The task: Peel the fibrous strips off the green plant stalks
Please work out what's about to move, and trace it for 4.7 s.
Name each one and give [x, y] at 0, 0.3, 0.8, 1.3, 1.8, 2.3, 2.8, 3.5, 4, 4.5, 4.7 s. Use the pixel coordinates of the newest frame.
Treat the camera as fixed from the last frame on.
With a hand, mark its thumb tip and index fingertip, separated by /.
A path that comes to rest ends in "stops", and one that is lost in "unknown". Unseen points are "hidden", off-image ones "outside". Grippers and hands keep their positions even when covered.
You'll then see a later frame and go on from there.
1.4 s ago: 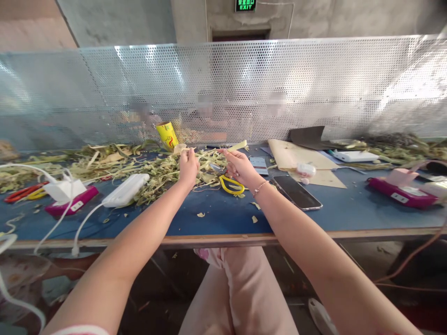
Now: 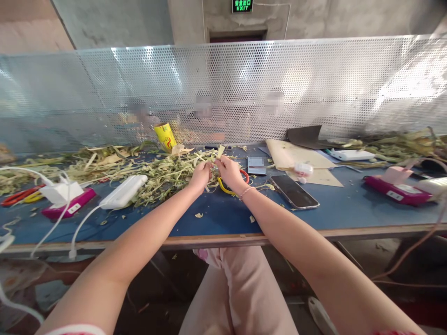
pale green plant stalk: [217, 158] [215, 158] [222, 156] [221, 156] [219, 157] [213, 166] [214, 164] [214, 163] [215, 166] stops
left hand: [210, 162]/[211, 167] [209, 160]/[209, 165] [209, 159]/[215, 158] [216, 160]/[212, 166] [221, 165]/[217, 170] [214, 160]/[209, 166] [214, 161]/[213, 167] [212, 160]/[209, 165] [213, 165]/[208, 170] [217, 172]/[216, 172] [218, 172]/[215, 174]
right hand: [216, 161]/[222, 168] [213, 160]/[216, 167] [221, 156]/[219, 161] [219, 156]/[218, 161] [219, 157]/[216, 160] [214, 175]/[208, 164] [217, 162]/[218, 165] [217, 158]/[212, 168] [216, 162]/[219, 165] [215, 163]/[213, 163] [212, 161]/[214, 165]

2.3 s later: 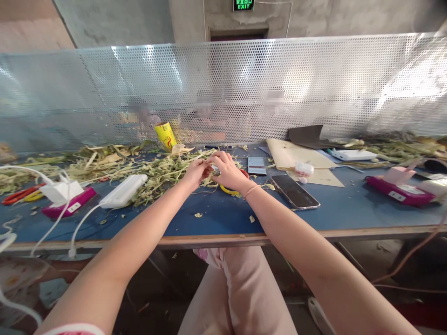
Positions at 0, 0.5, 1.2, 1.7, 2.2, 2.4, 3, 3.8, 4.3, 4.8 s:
left hand: [213, 159]/[209, 166] [214, 160]/[212, 166] [211, 160]/[209, 164] [213, 164]/[208, 169] [217, 171]/[216, 171] [217, 171]/[215, 174] [216, 162]/[211, 172] [215, 164]/[213, 172] [215, 163]/[210, 168] [216, 165]/[216, 163]
right hand: [213, 175]/[207, 163] [216, 162]/[217, 164] [216, 158]/[212, 167] [216, 162]/[218, 164] [214, 162]/[213, 162] [212, 160]/[214, 164] [220, 157]/[223, 165] [214, 158]/[217, 162] [217, 154]/[219, 157] [213, 161]/[211, 161]

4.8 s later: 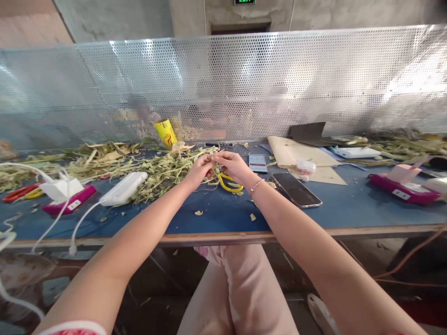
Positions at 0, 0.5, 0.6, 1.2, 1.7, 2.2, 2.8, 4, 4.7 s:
right hand: [213, 158]/[212, 159] [211, 161]/[216, 161] [211, 162]/[216, 162] [212, 161]/[216, 159] [214, 158]/[220, 160] [215, 159]/[219, 158] [214, 161]/[218, 159] [218, 153]/[223, 161] [217, 155]/[220, 162]

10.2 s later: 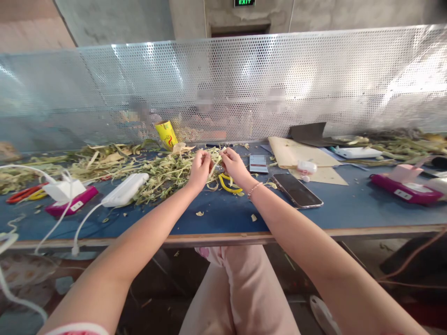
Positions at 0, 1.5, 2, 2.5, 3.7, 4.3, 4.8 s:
left hand: [213, 152]/[209, 158] [218, 165]/[212, 166] [217, 163]/[213, 163] [216, 166]/[215, 164] [213, 155]/[211, 158] [219, 161]/[215, 164] [217, 160]/[216, 159]
right hand: [219, 152]/[223, 159] [218, 163]/[218, 161] [219, 162]/[222, 159] [219, 163]/[219, 161] [216, 159]/[220, 156] [220, 155]/[221, 159] [224, 150]/[224, 157]

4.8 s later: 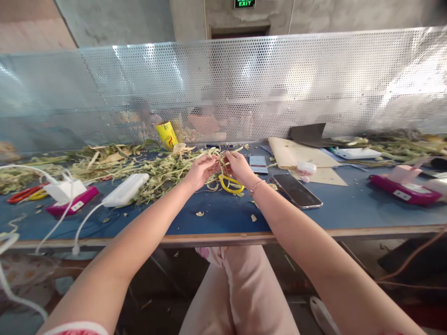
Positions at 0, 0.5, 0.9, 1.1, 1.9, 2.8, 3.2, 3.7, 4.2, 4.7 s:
pale green plant stalk: [224, 155] [223, 157] [223, 157] [223, 158] [218, 160] [211, 162] [213, 162] [218, 159] stops
left hand: [217, 161]/[216, 159] [218, 161]/[218, 159] [219, 163]/[219, 166] [221, 160]/[217, 169] [218, 158]/[215, 166] [211, 151]/[209, 161] [214, 153]/[210, 164] [219, 159]/[213, 162] [216, 158]/[210, 161] [211, 157]/[206, 159]
right hand: [224, 151]/[224, 158] [219, 152]/[224, 162] [220, 153]/[224, 162] [220, 154]/[223, 162] [217, 161]/[219, 163] [220, 166]/[214, 151] [215, 167]/[210, 163] [218, 159]/[219, 160] [216, 159]/[220, 159] [219, 162]/[222, 160]

